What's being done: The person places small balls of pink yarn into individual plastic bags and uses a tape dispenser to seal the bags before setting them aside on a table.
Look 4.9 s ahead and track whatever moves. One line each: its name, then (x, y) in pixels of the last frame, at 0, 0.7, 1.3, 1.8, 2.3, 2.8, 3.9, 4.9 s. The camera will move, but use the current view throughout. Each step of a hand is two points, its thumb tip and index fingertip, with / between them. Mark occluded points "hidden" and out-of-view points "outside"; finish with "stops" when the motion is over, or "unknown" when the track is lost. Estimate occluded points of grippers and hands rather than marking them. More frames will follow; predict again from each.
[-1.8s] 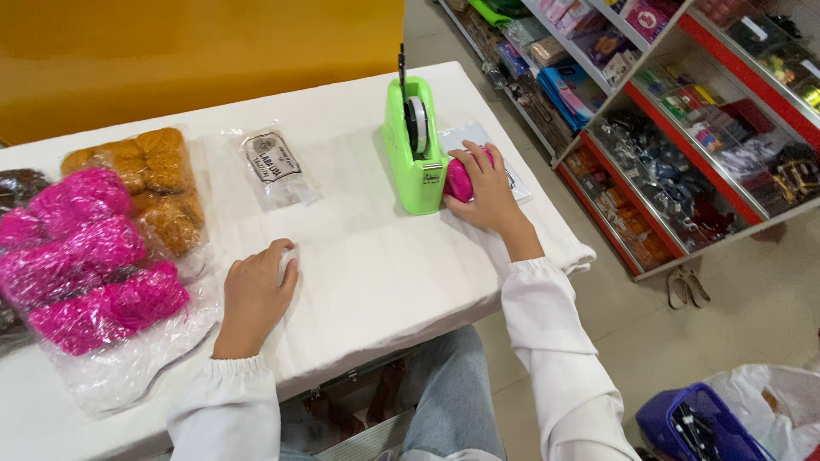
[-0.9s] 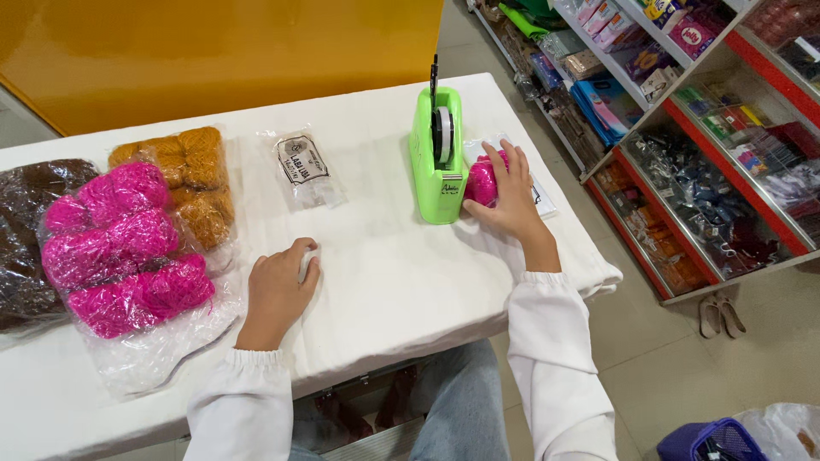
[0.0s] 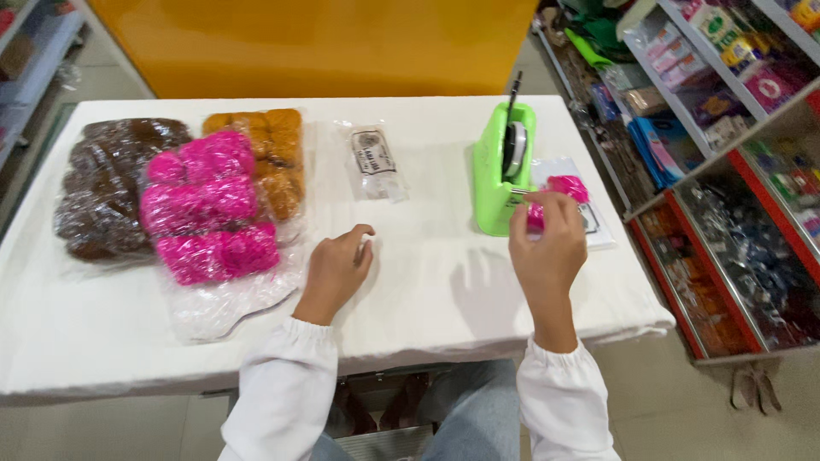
labelled packet of plastic bags: (374, 160) (376, 144) (371, 144) (359, 155) (347, 159) (329, 145) stops
clear plastic bag: hidden hidden hidden hidden (358, 191) (408, 189) (379, 185) (389, 178)
left hand: (367, 247)/(372, 236) (342, 296)/(342, 287) (384, 188)/(378, 153) (376, 194)/(386, 172) (368, 198)/(376, 175) (367, 206)/(379, 156) (316, 146)/(347, 156) (338, 172)/(343, 171)
right hand: (522, 207)/(525, 202) (400, 189)/(402, 169) (394, 185)/(392, 181) (376, 186)/(373, 185) (360, 188)/(362, 195) (455, 142)/(440, 145) (380, 191)/(396, 159) (447, 148)/(443, 148)

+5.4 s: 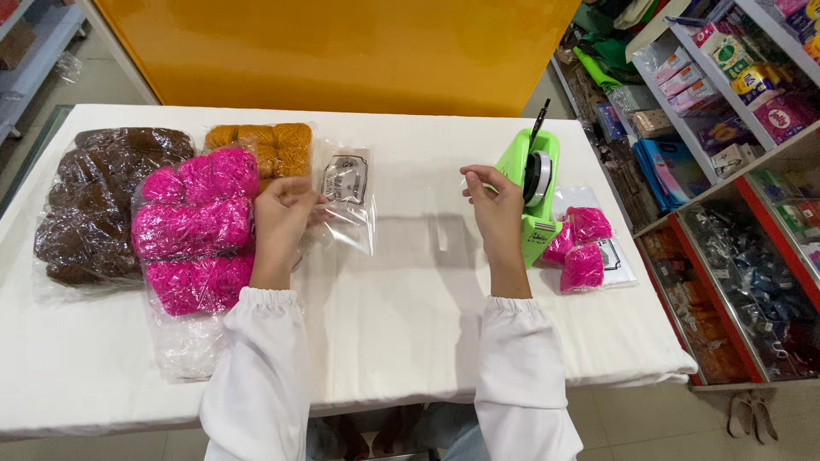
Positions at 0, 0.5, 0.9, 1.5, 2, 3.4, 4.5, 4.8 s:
clear plastic bag: (388, 215) (392, 212) (396, 233) (399, 219) (380, 212) (430, 183) (408, 167) (398, 176)
left hand: (313, 198)/(304, 179) (303, 185)/(309, 183) (370, 197)/(359, 203) (370, 199)/(366, 201) (357, 192)/(351, 189) (370, 200)/(390, 197) (377, 219)/(391, 190) (371, 214)/(386, 203)
right hand: (471, 175)/(464, 169) (480, 173)/(473, 172) (353, 224)/(373, 181) (397, 198)/(387, 190) (403, 190)/(406, 196) (402, 204)/(409, 198) (418, 216)/(401, 176) (420, 202)/(404, 209)

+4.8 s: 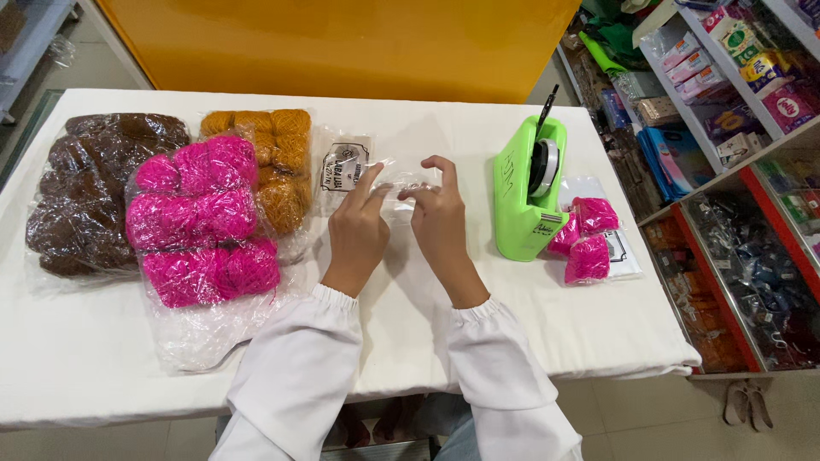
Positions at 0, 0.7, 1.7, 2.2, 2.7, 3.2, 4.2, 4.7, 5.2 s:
clear plastic bag: (400, 164) (386, 166) (407, 179) (429, 198) (420, 197) (418, 198) (420, 210) (415, 208) (415, 183)
left hand: (372, 204)/(388, 193) (367, 219)/(367, 163) (415, 229)/(443, 202) (436, 251)/(468, 239) (348, 173)/(360, 164) (365, 180)/(365, 178) (374, 196)/(369, 184) (359, 170)/(354, 161) (348, 182)/(348, 159)
right hand: (423, 192)/(406, 198) (412, 199)/(400, 177) (439, 170)/(414, 156) (453, 164)/(407, 164) (420, 190)/(392, 149) (447, 169)/(391, 144) (402, 190)/(393, 162) (382, 221)/(390, 146) (416, 198)/(434, 127)

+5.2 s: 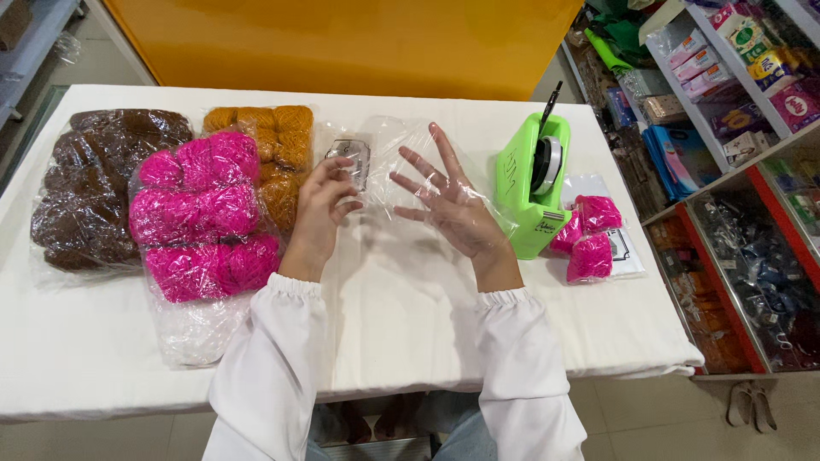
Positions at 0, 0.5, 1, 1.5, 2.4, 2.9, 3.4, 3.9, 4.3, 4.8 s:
clear plastic bag: (416, 183) (402, 194) (397, 178) (409, 151) (354, 216) outside (21, 284) (7, 299) (19, 302) (5, 290)
pink yarn ball: hidden hidden hidden hidden hidden hidden (208, 273) (208, 273) (217, 278) (209, 291)
left hand: (349, 182)/(349, 158) (304, 153)/(318, 166) (286, 150)/(307, 153) (314, 163)/(290, 144) (330, 237)/(339, 227) outside (173, 326)/(77, 304) (153, 340)/(68, 312) (152, 341)/(67, 314) (181, 301)/(75, 287)
right hand: (417, 198)/(436, 127) (495, 153)/(441, 148) (471, 165)/(457, 139) (505, 178)/(507, 147) (403, 281)/(373, 256) (215, 370)/(178, 359) (220, 324)/(210, 322) (205, 305)/(179, 274) (218, 316)/(204, 263) (237, 314)/(191, 253)

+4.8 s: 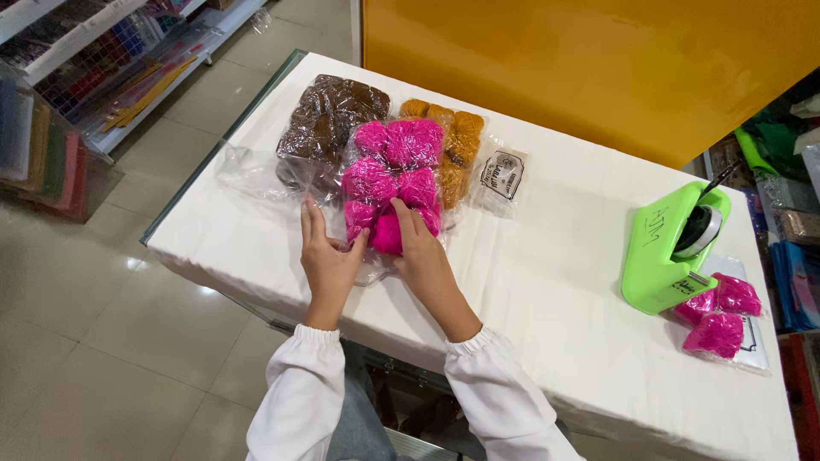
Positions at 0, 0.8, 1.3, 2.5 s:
clear plastic bag: (275, 182) (268, 200) (584, 245) (583, 314)
pink yarn ball: (388, 233) (509, 255) (593, 329) (576, 271)
left hand: (366, 233)/(310, 196) (363, 248)/(325, 200) (572, 275)/(578, 281) (604, 391)/(637, 393)
right hand: (399, 260)/(392, 200) (513, 260)/(508, 239) (588, 317)/(581, 285) (577, 271)/(562, 264)

